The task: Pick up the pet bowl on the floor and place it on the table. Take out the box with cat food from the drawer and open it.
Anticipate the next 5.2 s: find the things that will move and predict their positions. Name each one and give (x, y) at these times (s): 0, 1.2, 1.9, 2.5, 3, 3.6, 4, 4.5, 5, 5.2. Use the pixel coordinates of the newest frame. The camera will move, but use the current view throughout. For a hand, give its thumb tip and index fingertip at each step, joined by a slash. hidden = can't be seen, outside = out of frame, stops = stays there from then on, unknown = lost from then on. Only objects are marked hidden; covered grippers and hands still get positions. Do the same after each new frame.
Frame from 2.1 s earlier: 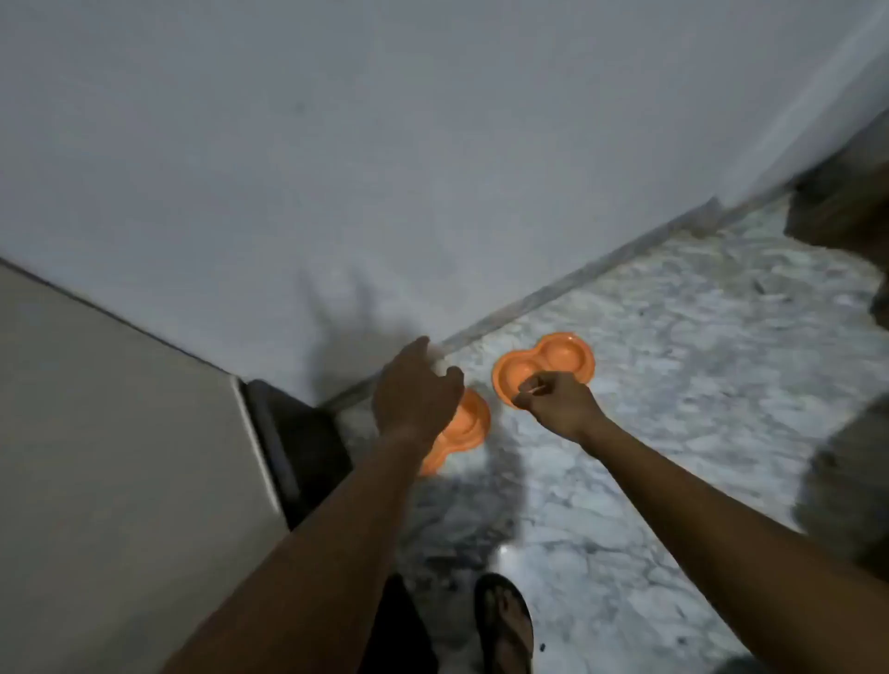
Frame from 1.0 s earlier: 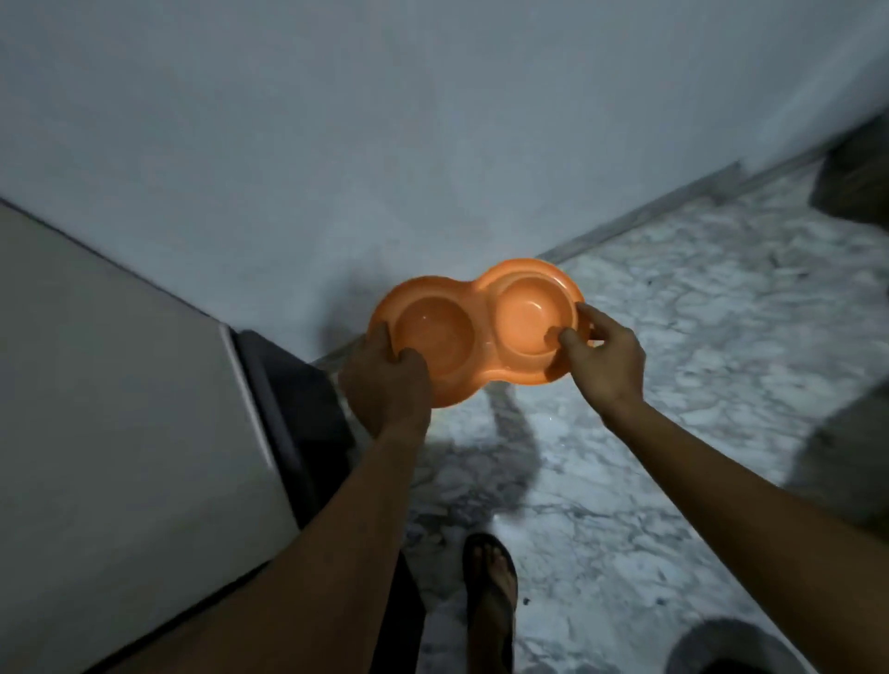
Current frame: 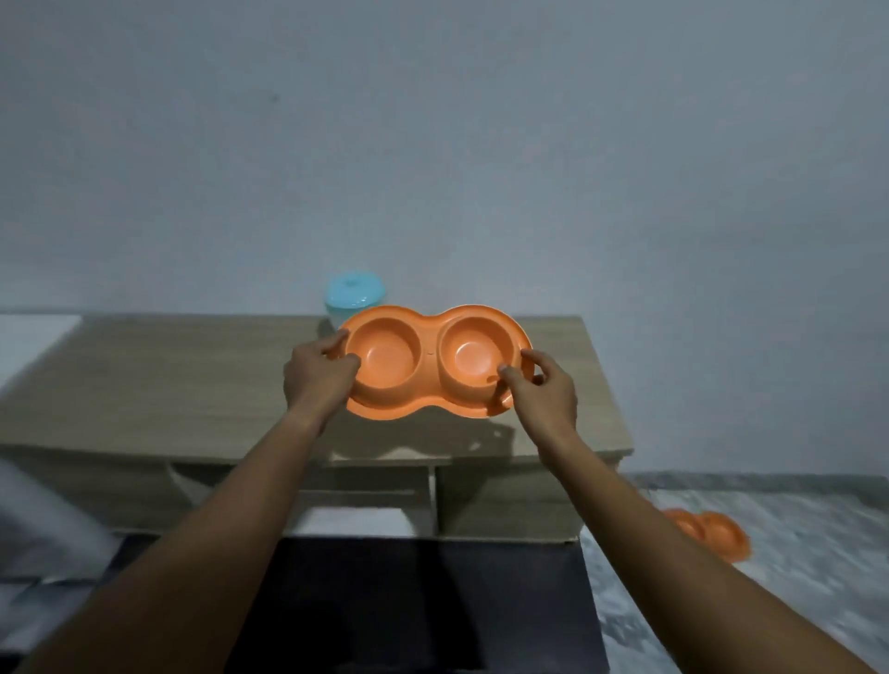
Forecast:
orange double pet bowl: (431, 361) (254, 386) (262, 393) stops
clear plastic cat food box: hidden hidden (254, 476) (199, 526) (106, 422) (154, 345) (172, 343) (166, 340) stops
clear box lid with blue rim: hidden hidden hidden (208, 505) (111, 404) (158, 332) (174, 335) (170, 331) stops
left hand: (357, 359)/(350, 329) (171, 403)/(168, 386) (220, 480)/(219, 493) (159, 512)/(175, 509) (73, 396)/(78, 408) (137, 331)/(136, 332) (150, 331)/(159, 341) (181, 310)/(172, 328) (182, 317)/(181, 326) (177, 310)/(177, 317)
right hand: (501, 360)/(518, 348) (270, 406)/(281, 405) (288, 477)/(283, 470) (242, 515)/(227, 525) (152, 411)/(135, 419) (186, 334)/(181, 336) (198, 333)/(198, 335) (163, 340)/(161, 351) (162, 338)/(161, 355) (157, 335)/(154, 352)

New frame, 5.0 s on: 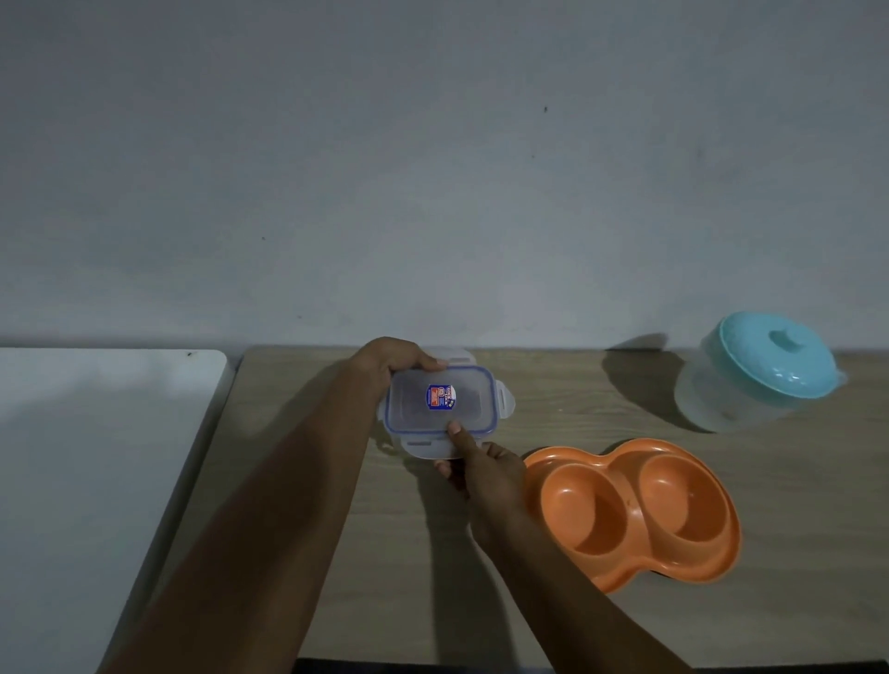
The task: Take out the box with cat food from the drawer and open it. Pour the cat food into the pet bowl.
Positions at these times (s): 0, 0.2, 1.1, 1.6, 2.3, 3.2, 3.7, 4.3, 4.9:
clear plastic cat food box: (442, 414) (440, 414) (437, 413) (442, 409) (646, 465) (709, 497) (697, 499) (699, 492) (699, 476)
clear box lid with blue rim: (442, 399) (441, 397) (423, 505) (413, 515) stops
left hand: (451, 373)/(441, 383) (451, 366)/(430, 368) (393, 418)/(373, 402) (396, 426)/(389, 426) (582, 511)/(563, 468) (615, 593)/(566, 492) (630, 608)/(576, 493) (623, 599)/(572, 495) (622, 596)/(570, 490)
right hand: (452, 424)/(453, 452) (446, 420)/(446, 451) (475, 496)/(462, 456) (479, 492)/(471, 493) (710, 459)/(690, 442) (725, 504)/(734, 429) (709, 510)/(721, 427) (729, 497)/(741, 436) (743, 482)/(743, 443)

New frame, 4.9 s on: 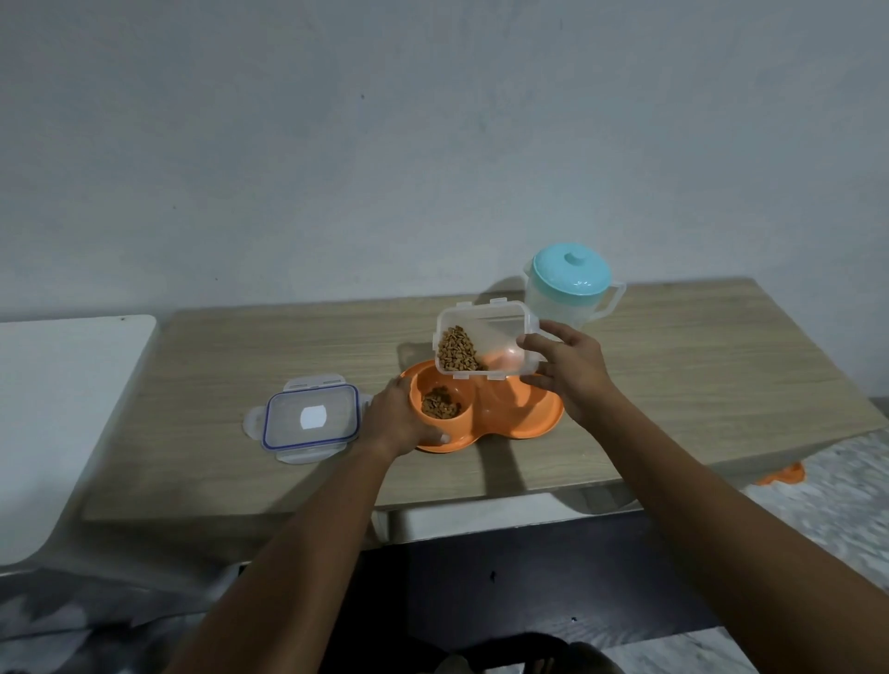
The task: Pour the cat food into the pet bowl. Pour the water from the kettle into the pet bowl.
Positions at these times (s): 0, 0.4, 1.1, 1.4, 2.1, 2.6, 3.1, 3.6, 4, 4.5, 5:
clear plastic cat food box: (486, 339) (482, 339) (417, 316) stops
clear water jug with turquoise lid: (567, 286) (567, 286) (567, 286) (567, 286) (567, 286) (564, 292) (581, 310) (594, 329) (607, 347) (609, 349) (615, 345)
left hand: (455, 441)/(427, 381) (466, 427)/(432, 376) (467, 419)/(430, 375) (466, 422)/(429, 376) (493, 415)/(440, 353) stops
right hand: (518, 342)/(530, 323) (519, 343)/(525, 337) (446, 301)/(446, 310) (446, 302)/(448, 313) (609, 267)/(606, 262) (596, 266)/(590, 296) (612, 281)/(617, 315) (611, 292)/(651, 323) (601, 311)/(653, 330) stops

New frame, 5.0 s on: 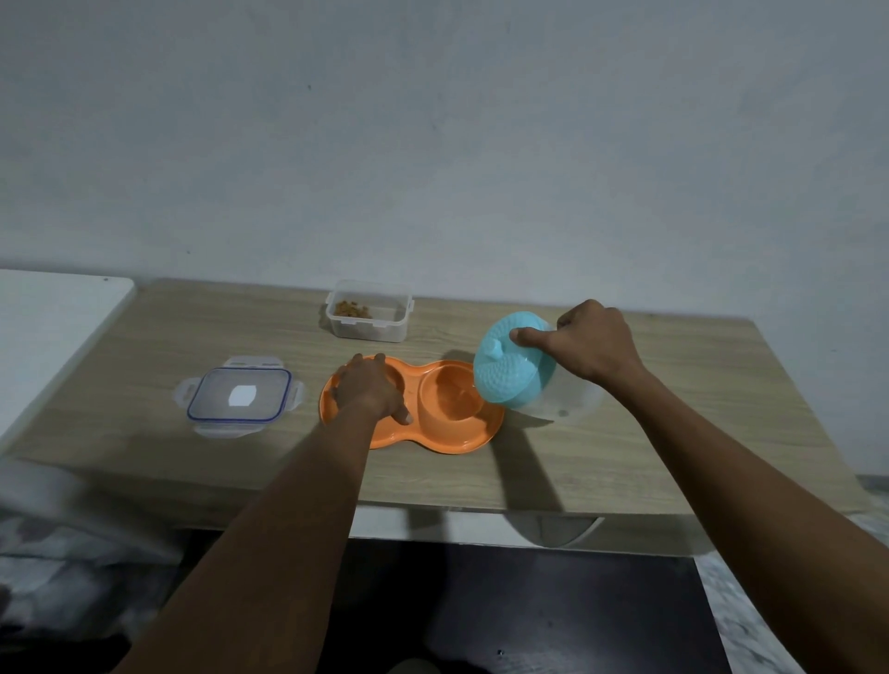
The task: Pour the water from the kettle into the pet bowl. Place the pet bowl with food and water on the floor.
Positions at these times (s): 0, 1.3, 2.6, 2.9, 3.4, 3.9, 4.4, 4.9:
orange double pet bowl: (413, 404) (413, 404) (413, 404) (413, 404) (413, 404) (413, 403) (419, 406) (577, 417)
clear water jug with turquoise lid: (533, 367) (541, 358) (532, 326) (500, 299) (477, 298) stops
left hand: (408, 423)/(376, 353) (407, 422)/(377, 353) (410, 423)/(377, 353) (408, 422)/(375, 353) (407, 421)/(376, 351) (396, 371)/(344, 342) (342, 392)/(348, 381) (509, 395)/(496, 369)
right hand: (514, 332)/(567, 354) (518, 321)/(574, 341) (549, 283)/(569, 315) (524, 265)/(534, 314) (501, 271)/(519, 305) (492, 394)/(495, 405) (492, 398)/(503, 406) (683, 429)/(681, 430)

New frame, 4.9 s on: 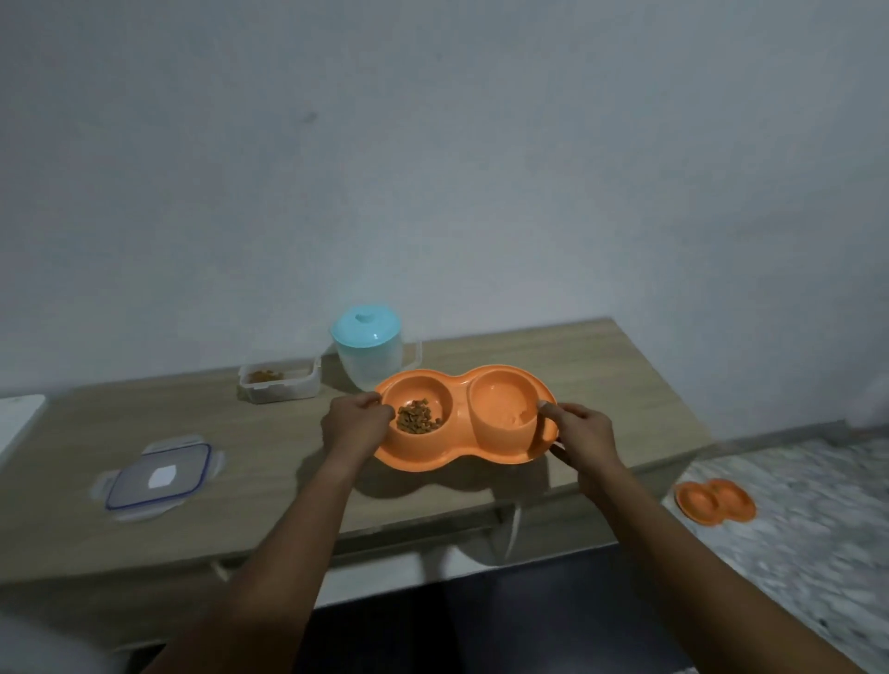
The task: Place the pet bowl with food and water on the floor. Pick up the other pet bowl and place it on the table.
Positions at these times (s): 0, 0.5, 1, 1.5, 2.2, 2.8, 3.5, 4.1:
orange double pet bowl: (463, 417) (797, 399) outside (769, 421) (645, 508) stops
orange double pet bowl: (715, 502) (715, 502) (715, 502) (715, 502) (715, 502) (715, 502) (734, 486) (865, 381)
left hand: (393, 408)/(383, 391) (721, 382)/(721, 375) (832, 355)/(807, 342) (730, 418)/(722, 412) (632, 509)/(632, 508) (686, 497)/(668, 492) (715, 484)/(695, 477) (831, 371)/(799, 364)
right hand: (541, 405)/(546, 408) outside outside (824, 423)/(824, 420) (671, 506)/(671, 506) (709, 492)/(711, 493) (762, 492)/(773, 499) outside

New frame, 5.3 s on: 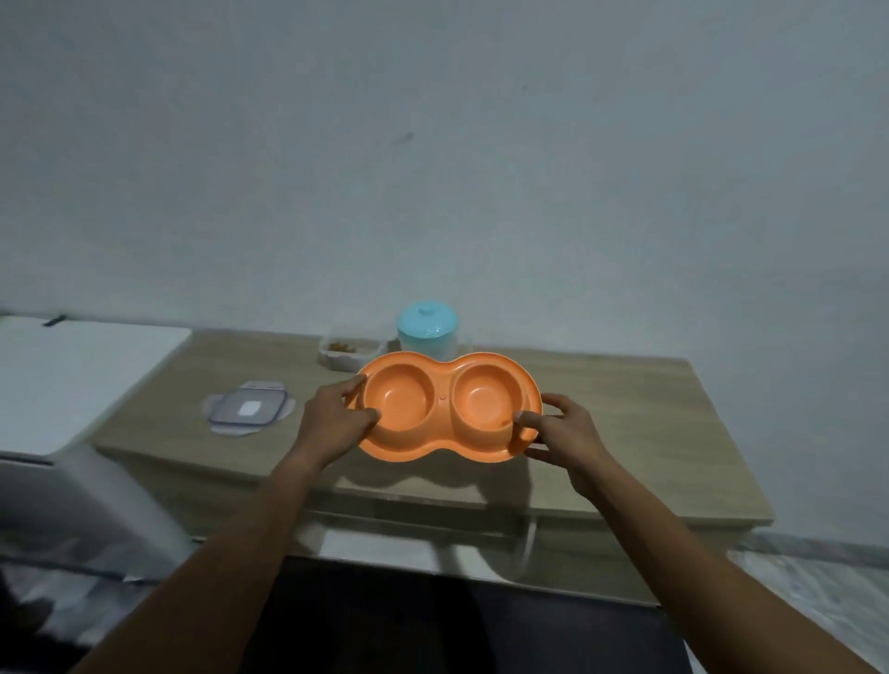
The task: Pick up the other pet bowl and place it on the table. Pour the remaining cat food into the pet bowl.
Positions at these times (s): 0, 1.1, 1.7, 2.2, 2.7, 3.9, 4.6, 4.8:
orange double pet bowl: (444, 406) (373, 423) stops
clear plastic cat food box: (351, 353) (351, 353) (353, 349) (349, 347) (359, 358) (348, 371) stops
left hand: (379, 413)/(364, 372) (310, 441)/(320, 400) (315, 442)/(315, 390) (312, 441)/(315, 392) (307, 443)/(319, 396) (317, 448)/(319, 392) stops
right hand: (513, 415)/(532, 396) (393, 399)/(415, 392) (368, 339)/(378, 364) (368, 353)/(368, 356) (371, 372)/(381, 373) (351, 392)/(376, 365) (349, 399)/(367, 363) (349, 399)/(371, 363)

